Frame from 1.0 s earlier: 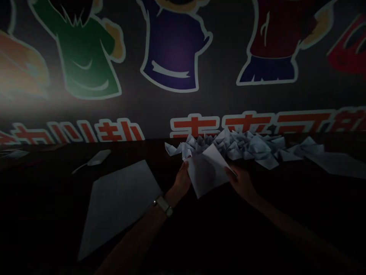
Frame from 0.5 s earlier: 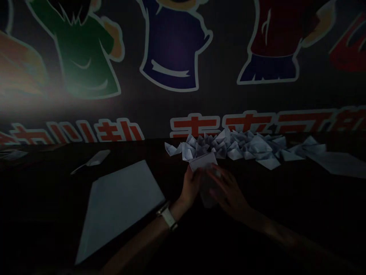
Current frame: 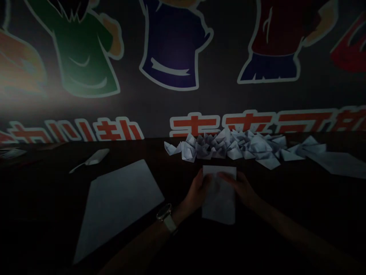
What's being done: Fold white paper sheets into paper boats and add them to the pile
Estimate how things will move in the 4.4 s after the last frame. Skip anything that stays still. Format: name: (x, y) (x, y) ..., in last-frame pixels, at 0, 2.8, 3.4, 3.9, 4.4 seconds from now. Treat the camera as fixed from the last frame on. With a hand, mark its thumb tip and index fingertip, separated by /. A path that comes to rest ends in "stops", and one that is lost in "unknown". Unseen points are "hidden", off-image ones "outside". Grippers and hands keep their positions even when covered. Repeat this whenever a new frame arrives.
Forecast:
white folded paper sheet: (219, 194) (213, 188) (211, 183) (213, 197) (212, 207)
right hand: (221, 174)/(219, 177) (218, 177)/(216, 177) (220, 174)/(217, 176) (216, 182)/(217, 188) (214, 187)/(215, 193)

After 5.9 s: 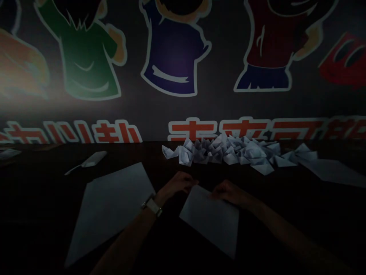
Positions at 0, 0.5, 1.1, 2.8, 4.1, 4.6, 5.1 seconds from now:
white folded paper sheet: (212, 219) (215, 212) (214, 214) (204, 191) (206, 186) (205, 192) (207, 214)
left hand: (198, 180)/(195, 185) (197, 177)/(202, 176) (197, 180)/(198, 181) unknown
right hand: (211, 197)/(213, 202) (214, 191)/(217, 198) (213, 193)/(216, 199) (220, 174)/(217, 178) unknown

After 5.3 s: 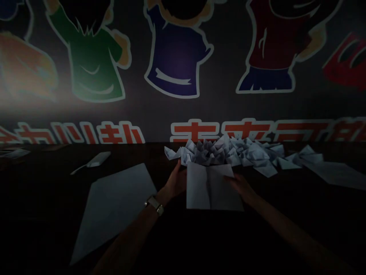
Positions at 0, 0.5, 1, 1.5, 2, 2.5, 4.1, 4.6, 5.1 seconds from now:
white folded paper sheet: (212, 187) (207, 181) (205, 180) (211, 194) (212, 196) (211, 195) (212, 196) stops
left hand: (184, 163)/(198, 171) (193, 176)/(200, 179) (192, 174)/(197, 179) (203, 194)/(209, 182) (207, 201)/(212, 189) (206, 201)/(213, 188) (208, 199)/(210, 192) stops
right hand: (223, 177)/(221, 179) (227, 179)/(218, 166) (230, 189)/(214, 170) (229, 193)/(211, 181) (227, 195)/(210, 184) (223, 196)/(210, 185) (213, 186)/(207, 179) (222, 195)/(217, 185) (246, 203)/(245, 203)

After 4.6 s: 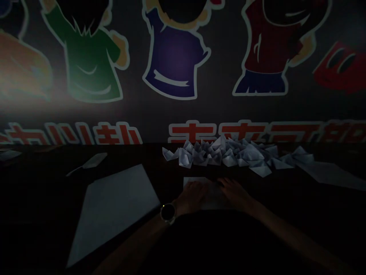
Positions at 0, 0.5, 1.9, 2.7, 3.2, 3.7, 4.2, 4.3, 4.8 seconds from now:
white folded paper sheet: (210, 195) (211, 197) (205, 185) (206, 185) (206, 184) (207, 185) (207, 185) (207, 185) (204, 182)
left hand: (206, 199)/(209, 189) (207, 198)/(209, 191) (199, 195)/(204, 187) (200, 195)/(206, 188) (201, 195)/(206, 187) (201, 196)/(208, 189) (200, 193)/(207, 186) (200, 195)/(207, 186) (201, 197)/(207, 189)
right hand: (219, 195)/(214, 185) (242, 202)/(241, 203) (208, 180)/(211, 184) (210, 179)/(210, 181) (211, 181)/(214, 184) (211, 181)/(214, 184) (211, 182)/(214, 184) (211, 182)/(214, 184) (208, 187)/(207, 178)

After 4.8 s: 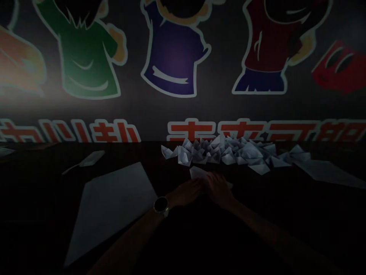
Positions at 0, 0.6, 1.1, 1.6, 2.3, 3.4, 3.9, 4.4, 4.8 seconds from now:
white folded paper sheet: (204, 180) (210, 183) (209, 183) (210, 182) (206, 188) (203, 182) stops
left hand: (200, 195)/(206, 187) (200, 194)/(207, 186) (200, 193)/(207, 187) (199, 191)/(205, 186) (205, 203)/(206, 186) (202, 192)/(206, 191) (198, 186)/(201, 188) (197, 185)/(196, 185) (196, 183)/(195, 183)
right hand: (207, 185)/(207, 176) (234, 189)/(228, 176) (213, 209)/(204, 196) (204, 205)/(195, 203) (214, 199)/(211, 187) (211, 192)/(208, 192) (211, 190)/(210, 188) (210, 184)/(210, 186) (211, 184)/(212, 186)

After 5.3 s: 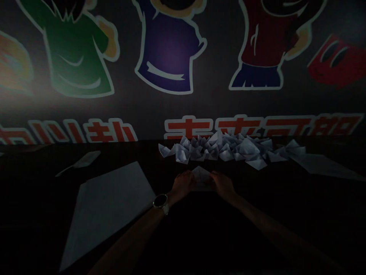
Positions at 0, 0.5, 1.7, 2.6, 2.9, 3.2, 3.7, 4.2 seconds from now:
left hand: (194, 182)/(193, 181) (188, 181)/(188, 180) (186, 181)/(185, 181) (207, 198)/(206, 183) (207, 205)/(205, 185) (190, 206)/(189, 185) (193, 192)/(196, 180) (197, 188)/(201, 179)
right hand: (210, 180)/(210, 182) (217, 179)/(218, 181) (222, 179)/(223, 179) (206, 200)/(199, 183) stops

